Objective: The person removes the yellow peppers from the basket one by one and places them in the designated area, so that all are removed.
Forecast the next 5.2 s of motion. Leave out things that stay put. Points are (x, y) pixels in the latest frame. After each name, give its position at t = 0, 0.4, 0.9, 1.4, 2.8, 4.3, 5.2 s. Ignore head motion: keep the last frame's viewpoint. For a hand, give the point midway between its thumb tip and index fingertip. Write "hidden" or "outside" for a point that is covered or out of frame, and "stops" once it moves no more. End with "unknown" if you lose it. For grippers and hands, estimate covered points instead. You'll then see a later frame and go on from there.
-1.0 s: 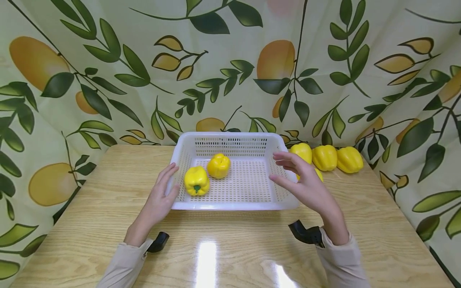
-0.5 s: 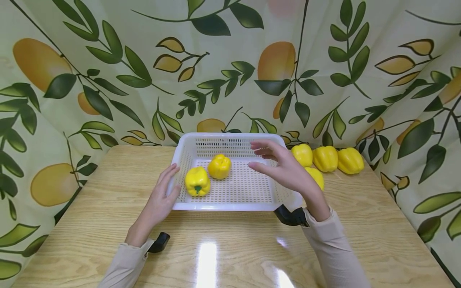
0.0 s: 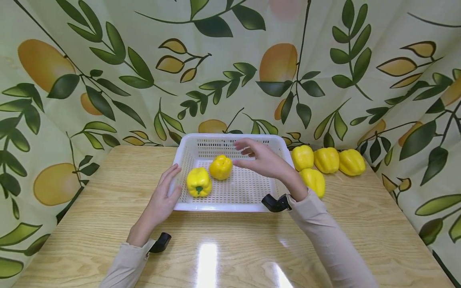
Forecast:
yellow bell pepper: (220, 167) (220, 167) (220, 167) (220, 168) (237, 173) (236, 155) (259, 154)
right hand: (235, 154) (226, 157) (221, 158) (219, 166) (233, 173) (234, 159) (257, 157)

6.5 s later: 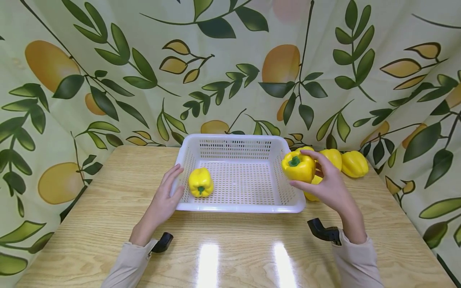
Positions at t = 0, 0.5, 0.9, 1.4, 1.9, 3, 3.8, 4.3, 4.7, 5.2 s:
yellow bell pepper: (299, 166) (315, 169) (328, 168) (338, 172) (343, 176) (342, 184) stops
right hand: (299, 168) (317, 168) (331, 167) (342, 167) (346, 170) (346, 178) (348, 179) (348, 178) (350, 176) (351, 172)

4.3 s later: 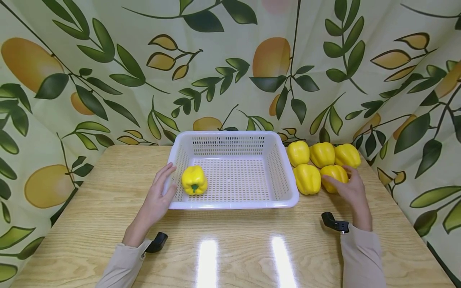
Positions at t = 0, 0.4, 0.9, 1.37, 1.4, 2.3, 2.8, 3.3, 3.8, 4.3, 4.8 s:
right hand: (341, 171) (343, 169) (343, 165) (341, 161) (341, 161) (322, 158) (309, 160) (294, 162) (279, 167) (262, 176) (244, 177)

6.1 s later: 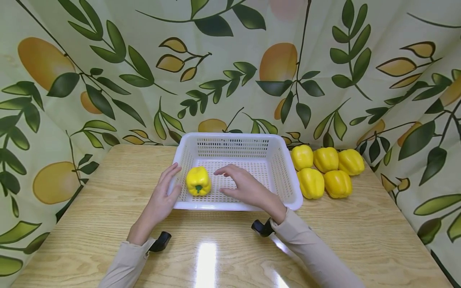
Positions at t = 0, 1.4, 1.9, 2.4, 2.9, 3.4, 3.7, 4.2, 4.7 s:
yellow bell pepper: (199, 181) (201, 181) (203, 182) (202, 187) (203, 189) (203, 189) (203, 190) (206, 189) (211, 186)
right hand: (219, 184) (207, 186) (209, 186) (208, 189) (207, 192) (204, 190) (203, 190) (206, 190) (210, 188)

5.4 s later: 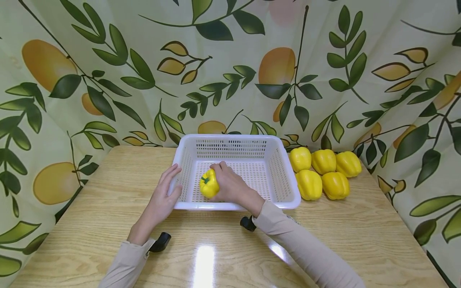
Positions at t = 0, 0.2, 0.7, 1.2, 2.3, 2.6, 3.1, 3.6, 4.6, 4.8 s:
yellow bell pepper: (210, 183) (210, 182) (210, 179) (214, 176) (245, 179) (245, 177) (249, 174) (254, 174) (278, 169) (285, 167)
right hand: (210, 186) (209, 187) (208, 182) (213, 176) (242, 178) (244, 177) (249, 173) (254, 174) (280, 167) (287, 164)

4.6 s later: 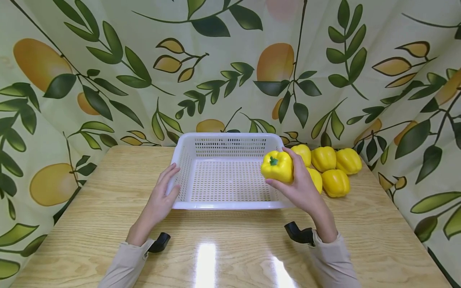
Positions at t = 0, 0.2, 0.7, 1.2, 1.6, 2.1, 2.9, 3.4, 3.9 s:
yellow bell pepper: (277, 167) (285, 165) (302, 162) (318, 161) (337, 163) (348, 165) (365, 171) (367, 177) (368, 183)
right hand: (279, 165) (286, 162) (305, 159) (323, 157) (345, 157) (359, 159) (375, 166) (375, 172) (377, 181)

